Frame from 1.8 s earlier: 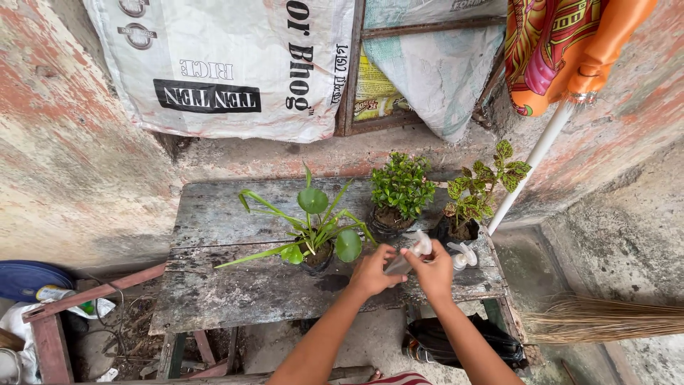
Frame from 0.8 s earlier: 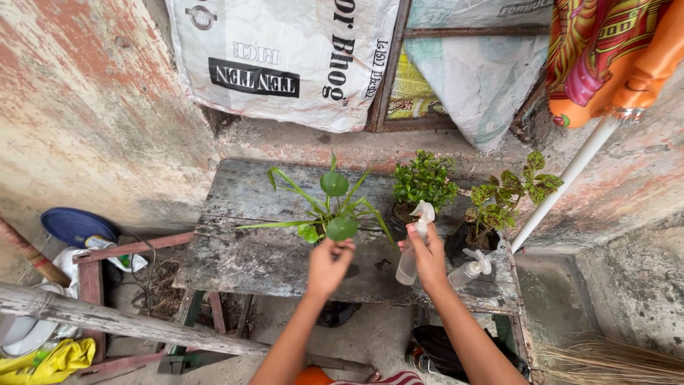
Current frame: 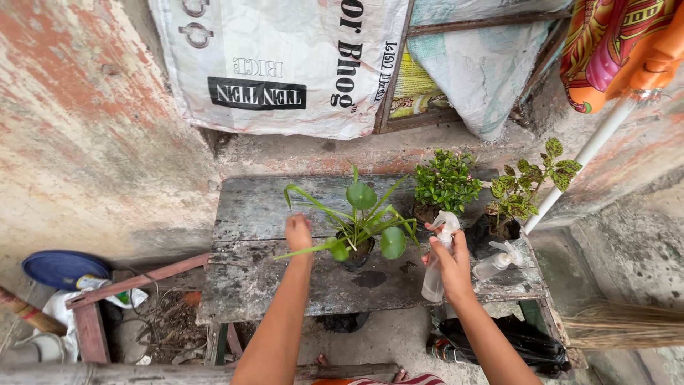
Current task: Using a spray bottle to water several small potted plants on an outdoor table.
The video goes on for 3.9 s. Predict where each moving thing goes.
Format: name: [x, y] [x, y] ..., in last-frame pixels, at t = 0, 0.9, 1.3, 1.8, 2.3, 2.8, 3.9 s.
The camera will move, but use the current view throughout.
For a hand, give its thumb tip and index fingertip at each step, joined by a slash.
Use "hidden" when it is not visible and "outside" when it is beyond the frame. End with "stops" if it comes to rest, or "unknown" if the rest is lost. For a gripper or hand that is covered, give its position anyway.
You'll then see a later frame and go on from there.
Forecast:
clear spray bottle with white trigger: [438, 260] [430, 261] [433, 252] [473, 239] [468, 251] [454, 245] [396, 283]
thin green stem piece: [310, 204] [306, 173] [313, 97] [452, 177] [434, 210] hidden [428, 256]
left hand: [299, 214]/[305, 217] [305, 178]/[299, 169] [321, 128]/[324, 116] [461, 182]/[461, 180] [434, 196]/[417, 180] [422, 196]/[420, 179] [339, 269]/[330, 228]
right hand: [434, 239]/[438, 228] [426, 238]/[431, 230] [430, 228]/[430, 217] [473, 211]/[473, 197] [452, 237]/[457, 221] [440, 235]/[450, 230] [377, 256]/[380, 248]

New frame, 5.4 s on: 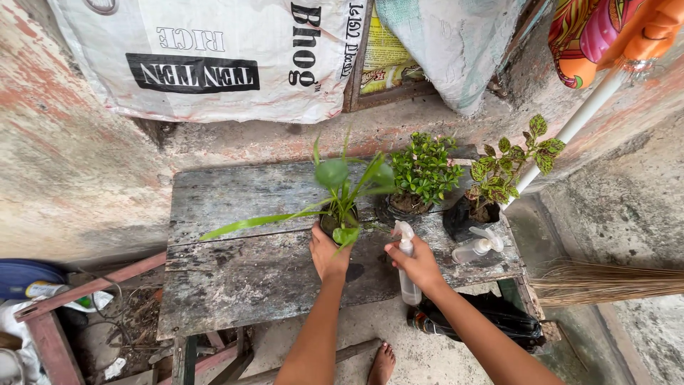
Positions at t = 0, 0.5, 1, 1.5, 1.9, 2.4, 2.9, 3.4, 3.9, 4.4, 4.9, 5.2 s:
clear spray bottle with white trigger: [407, 265] [393, 266] [388, 271] [390, 273] [389, 272] [393, 271] [398, 263] [394, 264] [394, 262] [392, 263] stops
left hand: [353, 239]/[317, 222] [347, 243]/[319, 216] [354, 241]/[325, 209] [355, 234]/[316, 200] [342, 240]/[318, 208] [327, 229]/[310, 203] [340, 245]/[324, 218] [360, 241]/[318, 215] [356, 234]/[316, 215] [354, 245]/[330, 206] [357, 241]/[325, 209] [355, 242]/[323, 209]
right hand: [388, 247]/[391, 236] [374, 247]/[373, 243] [368, 254]/[368, 248] [370, 256]/[370, 250] [370, 256]/[370, 252] [374, 251]/[374, 249] [376, 239]/[379, 244] [369, 241]/[373, 246] [372, 242]/[372, 238] [369, 245]/[369, 238] [367, 241]/[372, 247] [365, 244]/[371, 251]

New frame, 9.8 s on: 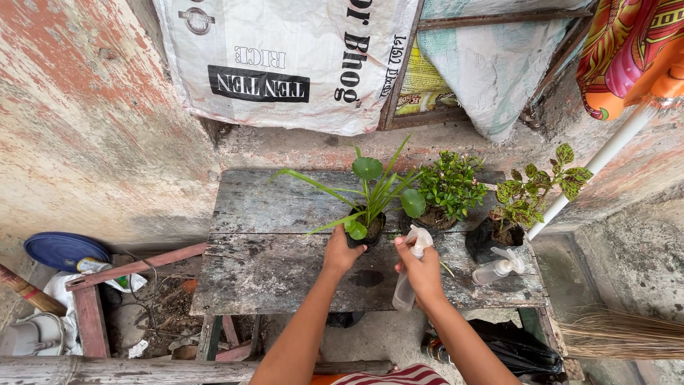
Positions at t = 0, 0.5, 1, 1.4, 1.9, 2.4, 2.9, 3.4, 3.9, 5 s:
clear spray bottle with white trigger: [410, 268] [408, 270] [402, 271] [401, 269] [401, 267] [407, 270] [405, 281] [397, 281] stops
left hand: [365, 248]/[345, 219] [366, 249]/[343, 216] [366, 248]/[345, 221] [365, 248]/[345, 223] [376, 247]/[340, 215] [373, 244]/[345, 206] [365, 258]/[353, 208] [378, 258]/[354, 225] [372, 256]/[356, 233] [371, 253]/[348, 228]
right hand: [398, 240]/[397, 244] [393, 243]/[393, 247] [380, 247]/[386, 256] [379, 245]/[384, 253] [382, 244]/[383, 242] [389, 250]/[389, 247] [393, 257]/[388, 251] [377, 258]/[377, 256] [377, 254]/[381, 263] [377, 257]/[377, 264]

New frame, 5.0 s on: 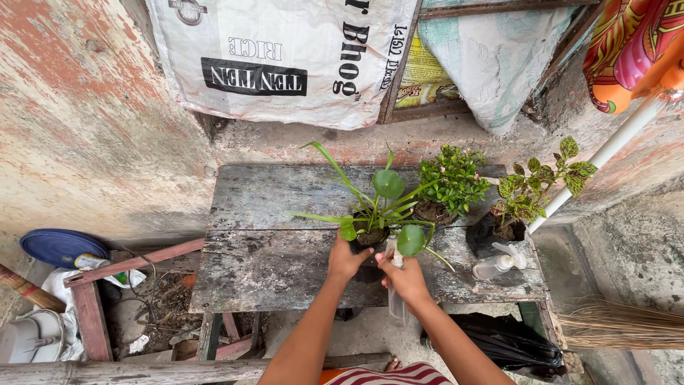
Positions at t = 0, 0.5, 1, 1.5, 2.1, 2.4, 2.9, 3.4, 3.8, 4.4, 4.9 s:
clear spray bottle with white trigger: [397, 280] [395, 280] [396, 278] [398, 278] [404, 283] [409, 277] [419, 272] [405, 290] [397, 282] stops
right hand: [379, 255]/[378, 262] [375, 254]/[378, 262] [379, 251]/[382, 259] [381, 251]/[384, 261] [391, 250]/[392, 254] [397, 252]/[399, 250] [418, 241]/[417, 241] [388, 263]/[388, 260] [379, 256]/[383, 263] stops

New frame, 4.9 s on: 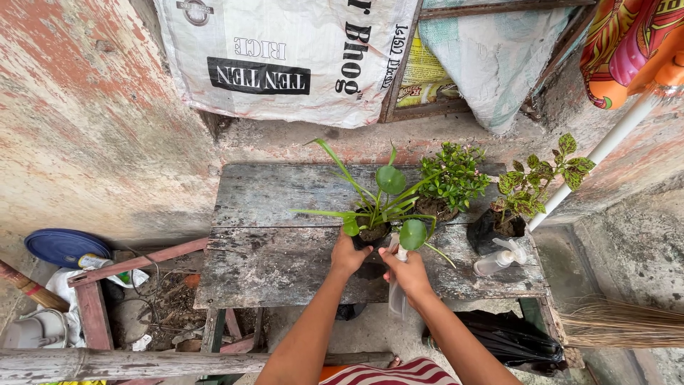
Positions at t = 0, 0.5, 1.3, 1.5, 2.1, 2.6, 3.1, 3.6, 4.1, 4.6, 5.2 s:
clear spray bottle with white trigger: [398, 276] [396, 275] [395, 275] [396, 274] [394, 272] [393, 273] [399, 278] [400, 277] [401, 269] [399, 266] [412, 273]
left hand: [371, 249]/[351, 225] [369, 247]/[347, 223] [356, 248]/[344, 224] [352, 243]/[344, 221] [310, 201]/[325, 194] [311, 194]/[332, 187] [318, 191]/[336, 188] [322, 193]/[339, 193] [330, 193]/[345, 194] [339, 210]/[342, 207] [350, 234]/[348, 225]
right hand: [381, 250]/[384, 256] [379, 250]/[381, 254] [379, 250]/[379, 248] [378, 252]/[378, 255] [377, 248]/[377, 252] [375, 250]/[376, 254] [383, 247]/[387, 252] [380, 249]/[385, 255] [378, 243]/[382, 247] [379, 239]/[382, 244] [396, 248]/[396, 246]

